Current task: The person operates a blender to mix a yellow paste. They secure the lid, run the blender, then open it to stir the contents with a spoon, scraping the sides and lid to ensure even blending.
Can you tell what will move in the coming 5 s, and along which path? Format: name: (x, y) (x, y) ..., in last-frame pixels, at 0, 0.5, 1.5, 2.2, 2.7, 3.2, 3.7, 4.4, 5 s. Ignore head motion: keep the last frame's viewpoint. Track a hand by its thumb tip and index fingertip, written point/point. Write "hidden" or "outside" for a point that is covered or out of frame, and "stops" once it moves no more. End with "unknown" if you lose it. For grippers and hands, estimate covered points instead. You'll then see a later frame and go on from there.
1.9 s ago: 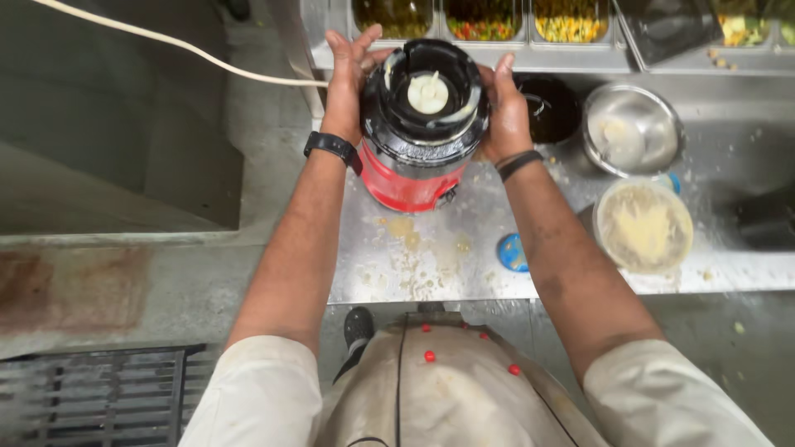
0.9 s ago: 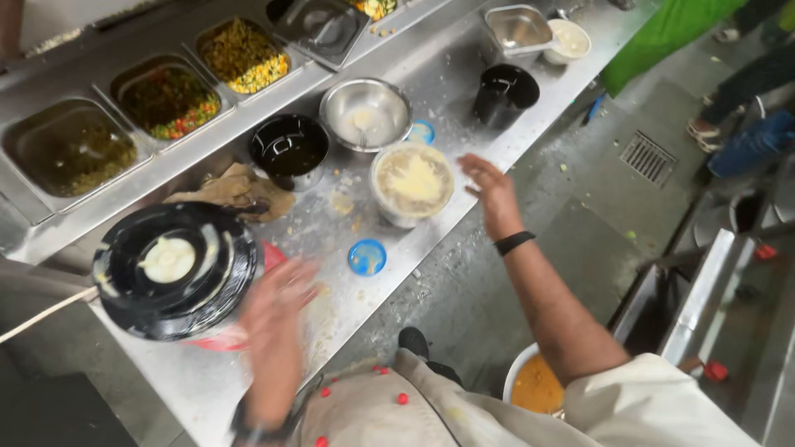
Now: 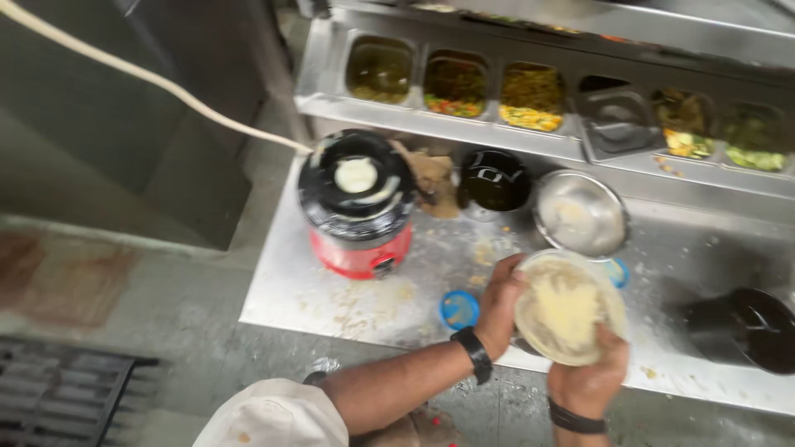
steel blender jar: (559, 317) (268, 149) (279, 139) (264, 142) (269, 146) (275, 148) (301, 167) stops
clear plastic blender lid: (568, 307) (274, 80) (278, 84) (269, 80) (271, 88) (290, 95) (306, 101) stops
left hand: (519, 279)/(524, 258) (110, 34)/(196, 25) (152, 83)/(195, 59) (126, 45)/(211, 30) (123, 99)/(205, 69) (134, 21)/(223, 13) (314, 195)/(340, 88) (342, 202)/(361, 96) (360, 199)/(373, 73)
right hand: (604, 333)/(598, 304) (316, 92)/(289, 59) (311, 89)/(303, 75) (280, 98)/(289, 69) (309, 58)/(281, 57) (306, 117)/(319, 99) (404, 293)/(403, 283) (366, 272)/(369, 279) outside

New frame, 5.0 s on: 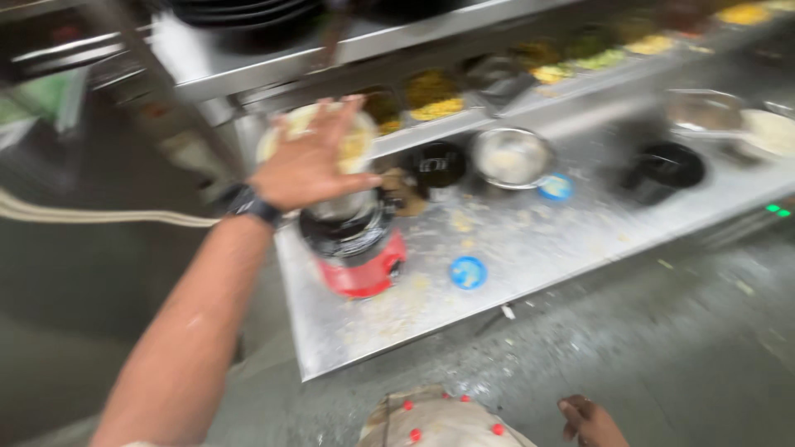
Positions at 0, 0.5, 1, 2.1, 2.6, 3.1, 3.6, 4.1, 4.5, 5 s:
clear plastic blender lid: (318, 143) (318, 143) (318, 143) (300, 154) (291, 144) (294, 138) (291, 138) (295, 142) (291, 142) (287, 138)
metal spoon: hidden hidden hidden (499, 170) (528, 184) (521, 154) (339, 139) (342, 136) (349, 129) (328, 114)
left hand: (375, 186)/(351, 99) (355, 180)/(362, 110) (359, 169)/(345, 91) (352, 168)/(332, 101) (331, 153)/(307, 82) (318, 141)/(290, 72) (316, 139)/(282, 68) (319, 142)/(286, 71) (312, 138)/(281, 69) (307, 138)/(275, 70)
right hand: (556, 402)/(554, 406) outside outside (510, 161)/(514, 164) (550, 191)/(547, 188) (527, 175)/(529, 166) (379, 142)/(359, 138) (377, 133)/(356, 131) (382, 130)/(372, 129) (375, 111)/(359, 116)

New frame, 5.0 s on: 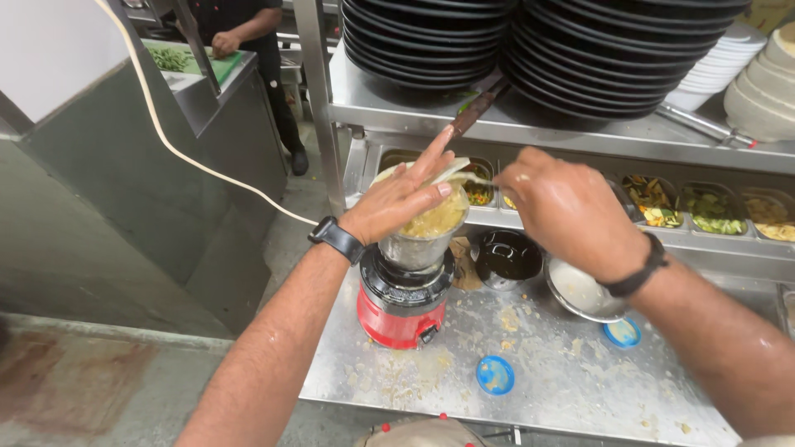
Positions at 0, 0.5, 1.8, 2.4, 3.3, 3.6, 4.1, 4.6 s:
clear plastic blender lid: (420, 180) (416, 183) (424, 180) (424, 176) (420, 176) (417, 176) (420, 174) (433, 171)
metal spoon: (473, 180) (464, 215) (453, 201) (455, 186) (460, 190) (458, 209) (459, 203) (484, 183)
left hand: (447, 192)/(445, 129) (442, 190)/(442, 129) (448, 183)/(443, 123) (444, 180)/(443, 125) (440, 177)/(441, 127) (437, 177)/(440, 126) (436, 175)/(440, 124) (454, 173)/(452, 125)
right hand: (516, 194)/(498, 191) (496, 228)/(490, 220) (497, 213)/(476, 204) (487, 200)/(467, 197) (509, 204)/(492, 197) (499, 218)/(487, 211) (494, 210)/(482, 205) (533, 193)/(519, 190)

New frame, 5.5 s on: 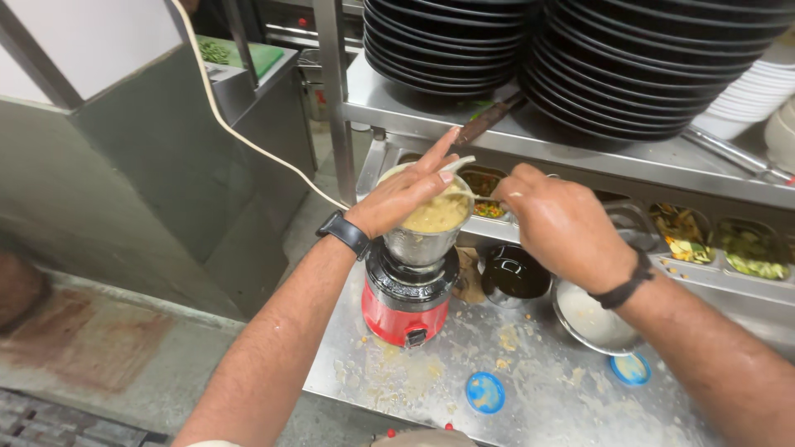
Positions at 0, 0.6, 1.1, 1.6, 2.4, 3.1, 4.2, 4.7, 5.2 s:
clear plastic blender lid: (426, 178) (423, 178) (424, 178) (431, 174) (429, 173) (421, 174) (418, 169) (417, 165) (398, 158)
metal spoon: (472, 197) (456, 204) (463, 200) (469, 198) (469, 195) (464, 193) (450, 210) (446, 195) (462, 200)
left hand: (448, 177)/(452, 129) (443, 180)/(447, 129) (443, 178)/(448, 128) (445, 171)/(449, 123) (447, 172)/(451, 123) (447, 178)/(450, 130) (430, 165)/(442, 120) (435, 161)/(442, 116) (391, 151)/(386, 168)
right hand: (504, 208)/(496, 207) (492, 223)/(476, 214) (483, 206)/(476, 208) (493, 206)/(480, 201) (494, 215)/(481, 210) (494, 211)/(484, 205) (476, 217)/(467, 213) (482, 205)/(458, 195) (509, 211)/(482, 201)

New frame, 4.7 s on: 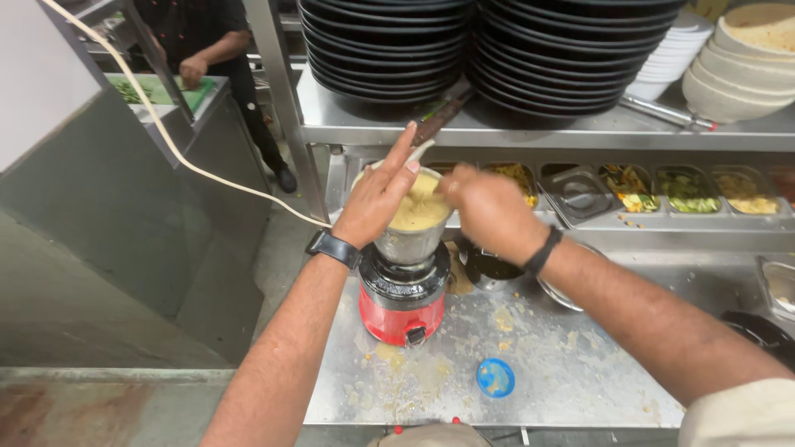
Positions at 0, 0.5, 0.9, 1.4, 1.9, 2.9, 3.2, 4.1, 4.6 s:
clear plastic blender lid: (397, 171) (373, 168) (369, 174) (396, 163) (402, 147) (385, 123) (393, 124) (393, 127) (388, 128)
metal spoon: (432, 195) (447, 197) (449, 174) (453, 186) (446, 191) (445, 176) (462, 200) (447, 180) (432, 196)
left hand: (415, 164)/(411, 121) (365, 162)/(362, 180) (371, 174)/(362, 184) (390, 178)/(395, 161) (385, 160)/(392, 148) (358, 150)/(358, 126) (368, 149)/(368, 129) (375, 154)/(377, 128) (370, 156)/(371, 130)
right hand: (468, 198)/(443, 192) (492, 199)/(466, 194) (496, 184)/(481, 182) (479, 194)/(465, 191) (468, 196)/(453, 194) (485, 190)/(467, 186) (508, 195)/(482, 194) (479, 193)/(470, 190) (473, 205)/(449, 194)

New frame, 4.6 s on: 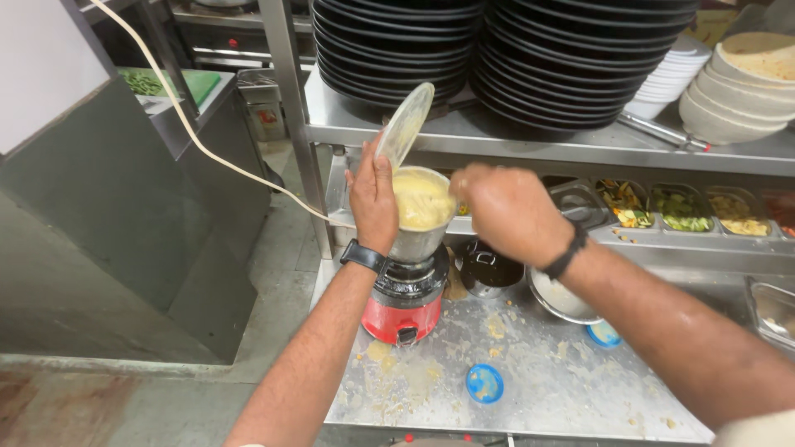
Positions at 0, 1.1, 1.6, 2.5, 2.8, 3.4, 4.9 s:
metal spoon: (441, 199) (458, 204) (468, 183) (456, 211) (442, 218) (436, 202) (430, 215)
left hand: (383, 158)/(384, 133) (389, 158)/(386, 133) (379, 154)/(382, 136) (377, 155)/(381, 137) (373, 156)/(380, 137) (367, 157)/(371, 137) (366, 159)/(366, 135)
right hand: (480, 209)/(457, 197) (496, 199)/(478, 193) (529, 194)/(509, 190) (510, 208)/(487, 203) (483, 213)/(468, 208) (483, 208)/(472, 202) (463, 211)/(453, 206)

